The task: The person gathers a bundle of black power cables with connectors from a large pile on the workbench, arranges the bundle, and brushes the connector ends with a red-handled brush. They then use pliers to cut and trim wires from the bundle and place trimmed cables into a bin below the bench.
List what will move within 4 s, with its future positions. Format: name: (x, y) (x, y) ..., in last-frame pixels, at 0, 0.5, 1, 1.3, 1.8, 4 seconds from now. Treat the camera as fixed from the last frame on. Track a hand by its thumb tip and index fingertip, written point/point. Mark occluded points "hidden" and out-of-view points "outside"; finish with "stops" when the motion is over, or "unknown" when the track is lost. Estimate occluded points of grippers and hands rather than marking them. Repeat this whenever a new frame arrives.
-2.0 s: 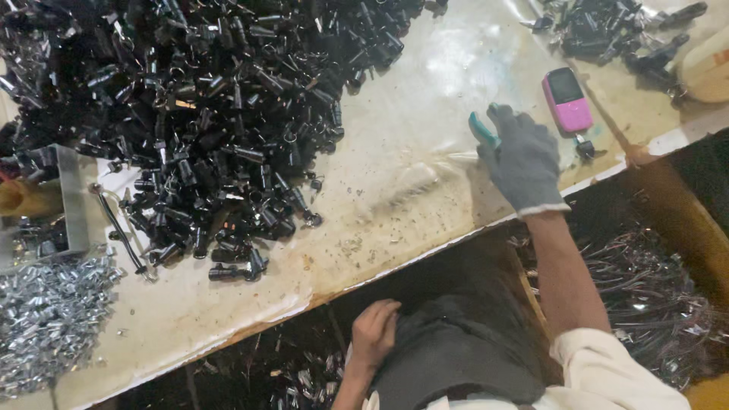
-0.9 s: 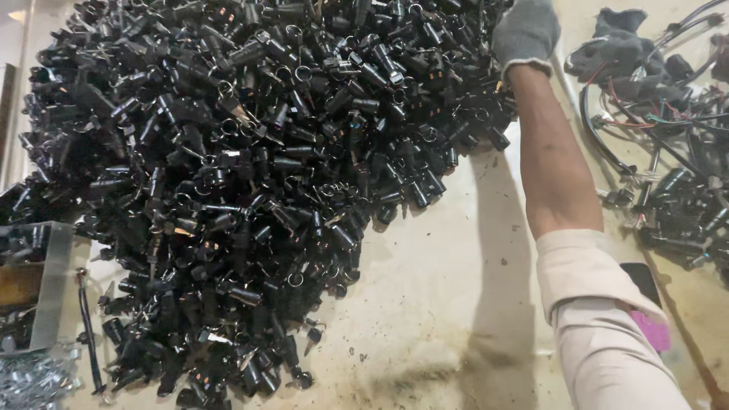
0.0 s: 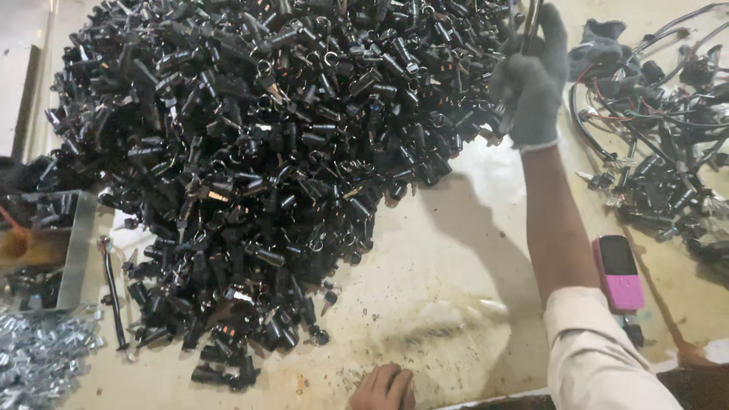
small bunch of black cables: (525, 34) (381, 357) outside outside (355, 407) (481, 237)
left hand: (408, 385)/(407, 374) (375, 370)/(379, 324) outside outside outside (365, 365)/(359, 352)
right hand: (512, 66)/(540, 5) outside/(403, 385) outside outside outside (464, 238)/(459, 245)

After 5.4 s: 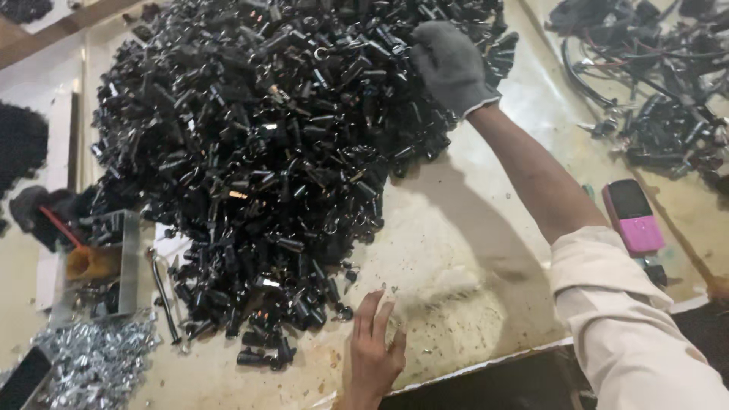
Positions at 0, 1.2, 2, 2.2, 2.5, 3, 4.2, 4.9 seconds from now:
pile of black key switches: (273, 137) (296, 108) (310, 198) (315, 205) (330, 216) (293, 221) (266, 238) (266, 238)
left hand: (405, 327)/(393, 299) (508, 7)/outside (437, 149)/(429, 125) (465, 263)/(460, 254) (495, 310)/(480, 270) (421, 283)/(413, 266) outside outside
right hand: (418, 44)/(422, 30) outside (446, 133)/(441, 110) (452, 134)/(427, 122) (458, 116)/(418, 114) (349, 149)/(325, 144) (460, 275)/(454, 261) (477, 281)/(475, 257)

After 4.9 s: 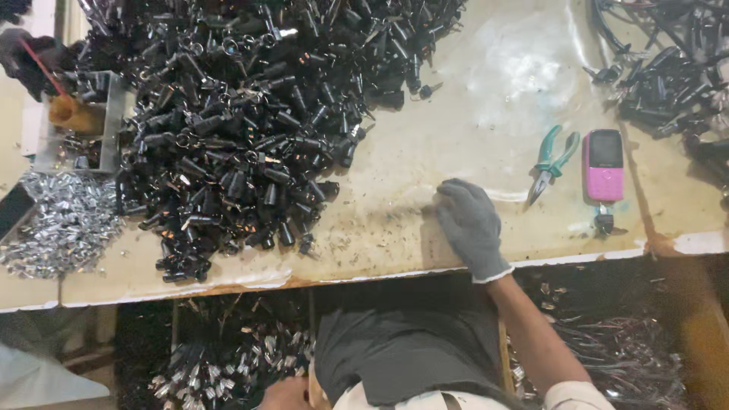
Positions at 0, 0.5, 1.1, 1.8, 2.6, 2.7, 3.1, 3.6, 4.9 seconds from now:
pile of black key switches: (251, 114) (251, 114) (275, 25) (271, 107) (225, 139) (446, 160) stops
yellow plastic bin: (615, 342) (615, 342) (615, 342) (615, 342) (615, 342) (615, 342) (615, 342) (606, 388) (575, 375)
left hand: (320, 394)/(311, 385) (415, 198)/(410, 167) (421, 226)/(419, 182) (429, 182)/(426, 155) (267, 168)/(262, 154) (235, 158)/(242, 155) (239, 180)/(256, 187) (387, 284)/(396, 256) (367, 257)/(370, 234)
right hand: (442, 205)/(446, 182) outside outside (415, 6)/(380, 7) (176, 56)/(185, 48) (157, 64)/(162, 52) (378, 245)/(378, 236) (490, 351)/(519, 336) (492, 372)/(517, 353)

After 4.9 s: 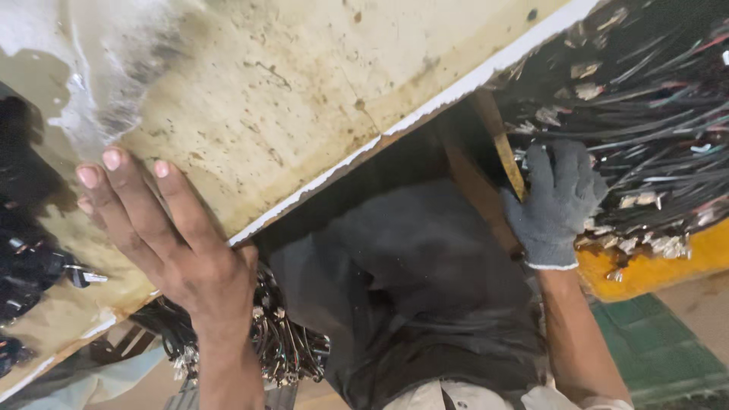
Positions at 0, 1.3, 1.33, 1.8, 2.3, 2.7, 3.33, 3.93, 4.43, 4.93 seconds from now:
yellow plastic bin: (632, 148) (716, 158) (706, 143) outside stops
large bundle of black cables: (649, 142) (625, 120) (621, 110) (621, 129) (612, 133) (615, 132) (606, 125) (604, 136) (615, 123) (638, 127)
left hand: (199, 198)/(157, 161) (424, 204)/(453, 159) (450, 201)/(481, 151) (579, 135)/(593, 55) (590, 145)/(585, 61) (600, 163)/(594, 63) (594, 160)/(576, 58) (601, 162)/(593, 64) (598, 164)/(625, 53) (633, 170)/(675, 44)
right hand: (503, 188)/(533, 154) (704, 201)/(718, 204) (701, 198)/(702, 203) (695, 178)/(680, 187) (672, 183)/(657, 171) (654, 177)/(651, 162) (623, 176)/(627, 154) (629, 167)/(605, 154) (658, 146)/(642, 128) (707, 146)/(696, 121)

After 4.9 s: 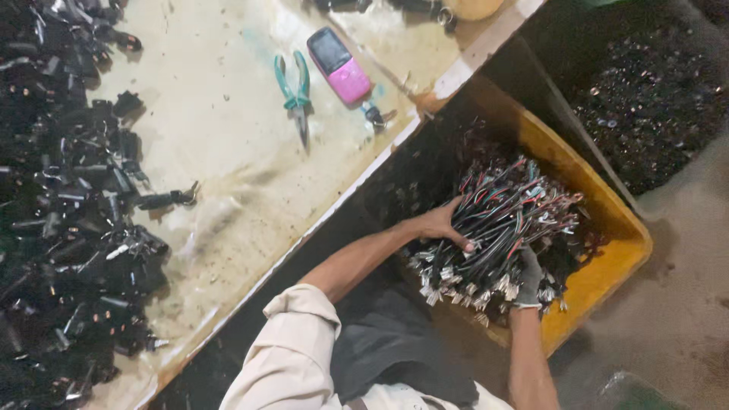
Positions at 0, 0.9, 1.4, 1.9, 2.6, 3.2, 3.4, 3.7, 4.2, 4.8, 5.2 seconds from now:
large bundle of black cables: (496, 233) (661, 275) (456, 232) (159, 164) (171, 183) (183, 207) (178, 206) (175, 197) (175, 189) (177, 180) (177, 180)
single black cable: hidden hidden hidden hidden hidden (288, 306) (288, 287) (206, 368) (246, 329) (270, 310) hidden
left hand: (478, 252)/(477, 190) (550, 327)/(571, 197) (476, 203)/(425, 23) (92, 221)/(103, 117) (220, 272)/(189, 201) (239, 256)/(208, 197) (238, 251)/(208, 192) (264, 252)/(217, 181) (240, 230)/(232, 179) (303, 324)/(315, 296) (278, 239)/(268, 215)
right hand: (528, 235)/(517, 224) outside (490, 103)/(469, 82) (231, 184)/(215, 178) (225, 245)/(218, 220) (320, 310)/(318, 297) (334, 303)/(326, 289) (214, 382)/(202, 374) (286, 352)/(278, 342) (273, 280)/(267, 257) (477, 95)/(494, 74)

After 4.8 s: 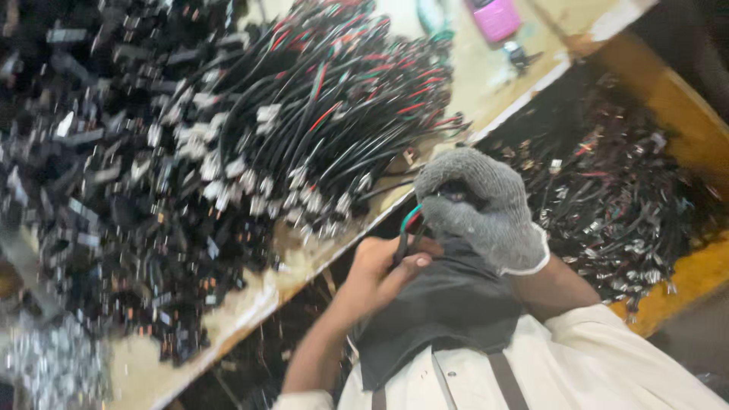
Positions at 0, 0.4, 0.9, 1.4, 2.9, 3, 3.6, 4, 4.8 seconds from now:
red-handled brush: hidden hidden hidden hidden (490, 120) (538, 96) (479, 58) (526, 53) (454, 31)
left hand: (422, 262)/(431, 239) (389, 184)/(384, 159) (376, 177)/(351, 145) (381, 179)/(362, 143) (382, 181)/(359, 150) (382, 182)/(359, 151) (384, 183)/(363, 152) stops
right hand: (423, 209)/(422, 185) (674, 28)/outside unknown

